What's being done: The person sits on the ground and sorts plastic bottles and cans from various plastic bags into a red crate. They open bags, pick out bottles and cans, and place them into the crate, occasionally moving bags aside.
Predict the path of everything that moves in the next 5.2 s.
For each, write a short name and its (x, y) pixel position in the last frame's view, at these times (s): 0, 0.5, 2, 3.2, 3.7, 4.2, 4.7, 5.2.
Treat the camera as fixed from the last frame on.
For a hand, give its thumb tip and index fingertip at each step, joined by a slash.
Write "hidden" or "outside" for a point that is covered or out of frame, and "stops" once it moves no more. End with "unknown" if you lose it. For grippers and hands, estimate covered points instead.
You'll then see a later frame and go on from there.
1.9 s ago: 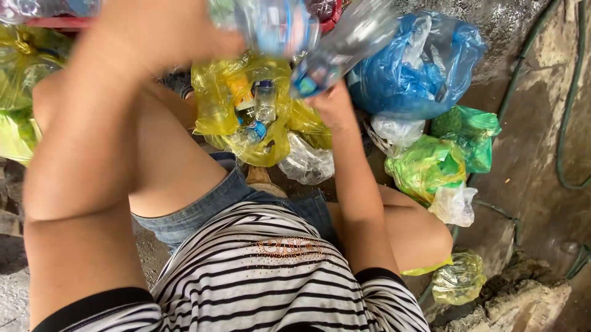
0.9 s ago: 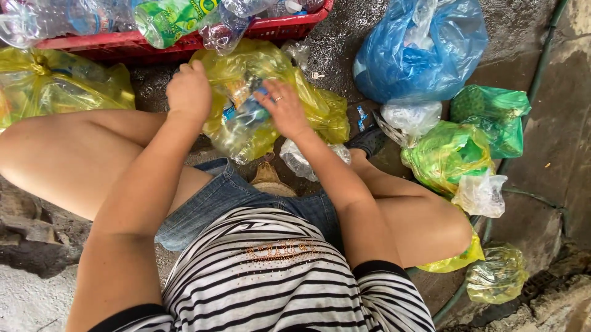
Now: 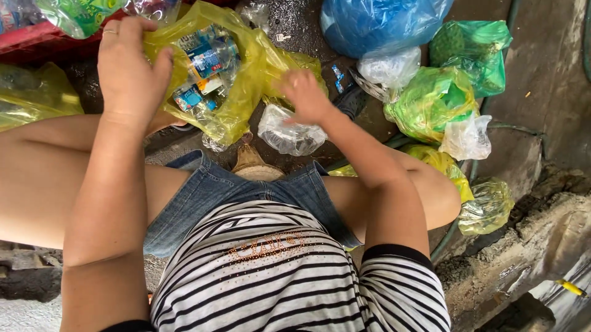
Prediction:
open yellow bag of bottles: (205, 74) (187, 68) (170, 82) stops
crumpled clear plastic bag: (291, 131) (279, 104) (288, 90) (558, 56) (335, 53) (293, 61) (288, 45) (292, 43)
crumpled empty yellow bag: (291, 72) (291, 72) (284, 49) outside outside (335, 34) (335, 15) (349, 21)
large blue plastic bag: (383, 23) (383, 23) (383, 23) (419, 23) outside (360, 30) (380, 20) (386, 29)
translucent white bag with plastic cup: (388, 71) (388, 71) (388, 71) (388, 71) (388, 71) (388, 71) (388, 71) (394, 88)
left hand: (160, 56)/(147, 32) (248, 89)/(251, 65) (261, 83)/(269, 63) (354, 9)/outside (310, 51)/(317, 13) (290, 104)/(314, 91) (282, 82)/(289, 67) (269, 57)/(273, 54)
right hand: (280, 118)/(271, 81) (285, 109)/(281, 84) (284, 97)/(305, 50) outside (345, 49)/(346, 39) (311, 53)/(306, 50) (295, 30)/(298, 19) (362, 111)/(369, 84)

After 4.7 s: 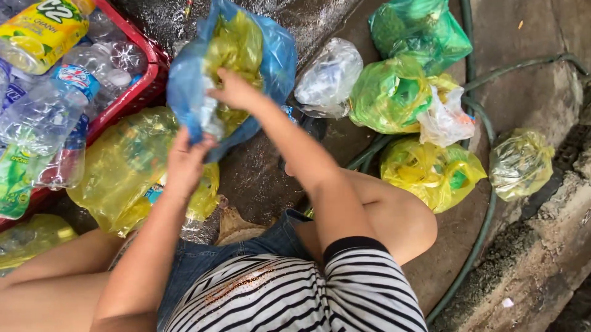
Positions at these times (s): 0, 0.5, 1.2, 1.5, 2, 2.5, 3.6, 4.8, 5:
crumpled empty yellow bag: (235, 60) (239, 81) stops
large blue plastic bag: (233, 81) (237, 88) (218, 102) (201, 127) (230, 152) stops
translucent white bag with plastic cup: (329, 77) (343, 78) (333, 49) (249, 83) (203, 122) (207, 114) (217, 115) (248, 152) (250, 164)
black face mask: hidden hidden (447, 18) (201, 59) (129, 124) stops
clear wrapper with stickers: hidden hidden hidden (245, 99) (195, 180) stops
left hand: (214, 147)/(213, 132) (189, 136)/(191, 131) (202, 138)/(200, 126) (197, 140)/(162, 125) (193, 144)/(181, 132) (194, 133)/(157, 111) (221, 106)/(231, 115) (239, 159)/(216, 143) (234, 179)/(209, 171)
right hand: (218, 84)/(218, 71) (324, 114)/(317, 87) (394, 35)/outside (269, 69)/(269, 58) (245, 113)/(242, 80) (243, 94)/(237, 87) (230, 74)/(234, 68) (261, 131)/(258, 121) (276, 125)/(269, 115)

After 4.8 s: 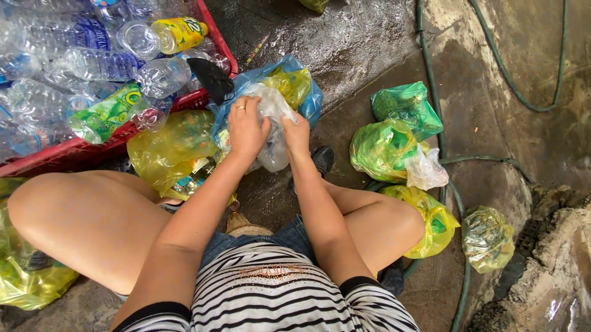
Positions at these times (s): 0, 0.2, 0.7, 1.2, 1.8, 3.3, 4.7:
translucent white bag with plastic cup: (271, 124) (272, 129) (278, 120) (266, 116) (262, 121) (259, 111) (273, 118)
left hand: (267, 119)/(257, 99) (265, 122)/(254, 104) (264, 128)/(267, 102) (261, 135)/(259, 99) (256, 126)/(246, 110) (263, 132)/(257, 129) (282, 135)/(267, 111)
right hand: (282, 116)/(281, 110) (295, 112)/(290, 106) (305, 109)/(292, 101) (288, 115)/(278, 107) (282, 125)/(280, 106) (274, 111)/(278, 102) (293, 105)/(289, 100)

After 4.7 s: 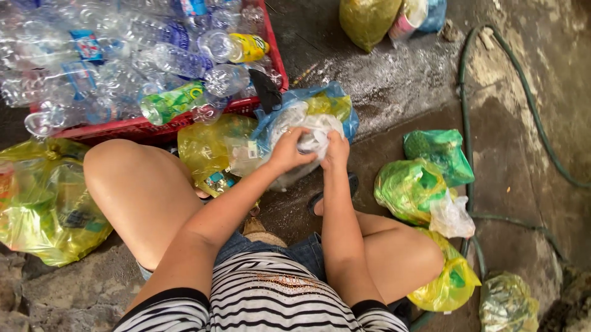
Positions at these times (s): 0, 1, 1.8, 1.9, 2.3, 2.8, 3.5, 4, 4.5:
translucent white bag with plastic cup: (309, 138) (295, 131) (296, 158) (315, 144) (350, 125) (279, 124) (253, 138) (310, 127) (319, 99)
black face mask: (265, 90) (265, 90) (265, 90) (265, 90) (265, 90) (265, 90) (265, 90) (254, 85) hidden
clear wrapper with stickers: (246, 155) (246, 155) (246, 155) (246, 155) (246, 155) (246, 155) (245, 154) (306, 166) hidden
Aquafina bottle with white cap: hidden (282, 122) (249, 113) (245, 121) (242, 195) (222, 179) (214, 178) (226, 172) (239, 165)
left hand: (315, 156)/(306, 131) (291, 132)/(282, 120) (215, 88)/(213, 84) (222, 93)/(219, 87) (248, 210)/(252, 198) (238, 214)/(245, 208) (244, 207)/(240, 199) (254, 113)/(231, 106) (279, 135)/(279, 130)
right hand: (329, 131)/(326, 126) (299, 139)/(316, 120) (308, 163)/(312, 158) (322, 154)/(326, 147) (338, 136)/(343, 128) (296, 144)/(303, 137) (254, 168)/(262, 148) (317, 157)/(315, 147) (289, 132)/(300, 121)

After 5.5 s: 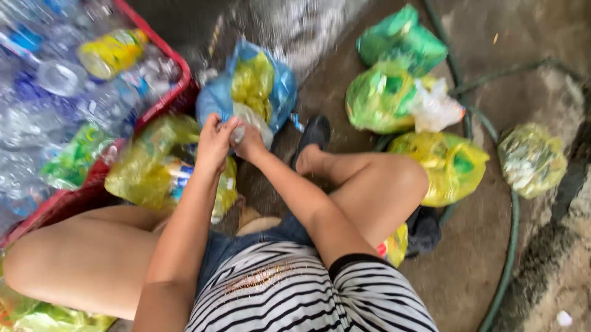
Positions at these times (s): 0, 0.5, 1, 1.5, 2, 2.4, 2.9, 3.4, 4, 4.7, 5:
crumpled empty yellow bag: (253, 83) (253, 83) (257, 91) (265, 111) (271, 92) (252, 91) (246, 114) (261, 108) (257, 97) (344, 38) (382, 39)
large blue plastic bag: (248, 94) (275, 104) (261, 110) (265, 129) (259, 113) (268, 101) (268, 120) (270, 116) (264, 121) (337, 82) (379, 75)
left hand: (230, 124)/(227, 130) (227, 143)/(233, 143) (205, 123)/(215, 119) (196, 119)/(208, 119) (222, 100)/(225, 103) (221, 98)/(232, 100) (214, 123)/(226, 124) (224, 112)/(230, 112) (201, 57)/(218, 68) outside outside
right hand: (229, 138)/(228, 130) (216, 149)/(215, 144) (276, 102)/(257, 78) (299, 91)/(296, 90) (295, 84)/(297, 74) (228, 126)/(223, 118) (222, 141)/(226, 137) (282, 118)/(278, 97) (300, 47)/(297, 46) outside outside

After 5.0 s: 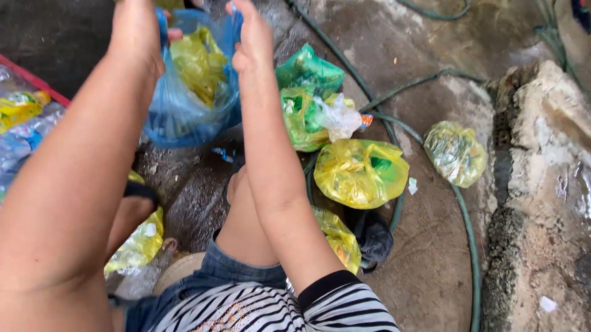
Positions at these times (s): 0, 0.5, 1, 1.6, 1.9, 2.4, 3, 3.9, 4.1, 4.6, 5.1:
crumpled empty yellow bag: (200, 63) (227, 62) (191, 34) (184, 14) (195, 23) (197, 75) (201, 72) (143, 120) stops
large blue plastic bag: (194, 88) (227, 77) (198, 49) (193, 40) (206, 49) (206, 88) (208, 87) (172, 146) stops
translucent white bag with plastic cup: hidden hidden hidden (161, 22) (178, 47) (187, 100) (172, 125) (147, 166) stops
full tied olive-yellow bag: (146, 0) (146, 0) (146, 0) (146, 0) (146, 0) (146, 0) (146, 0) (146, 0) (110, 58) (99, 86) (105, 96)
left hand: outside outside/(188, 20) (132, 16)/(147, 29) (145, 49)/(149, 54) (167, 68)/(173, 75) (186, 105)/(170, 101) (210, 118)/(199, 107) (121, 180)/(127, 184) (112, 175)/(116, 181) (140, 136)/(132, 126) (152, 140)/(149, 134)
right hand: (237, 3)/(231, 9) (267, 28)/(264, 32) (257, 45)/(255, 46) (255, 34)/(253, 39) (257, 36)/(259, 43) (260, 76)/(268, 78) (249, 77)/(251, 72) (123, 111)/(97, 82) (132, 97)/(128, 92) (154, 113)/(158, 113) (153, 126)/(154, 106)

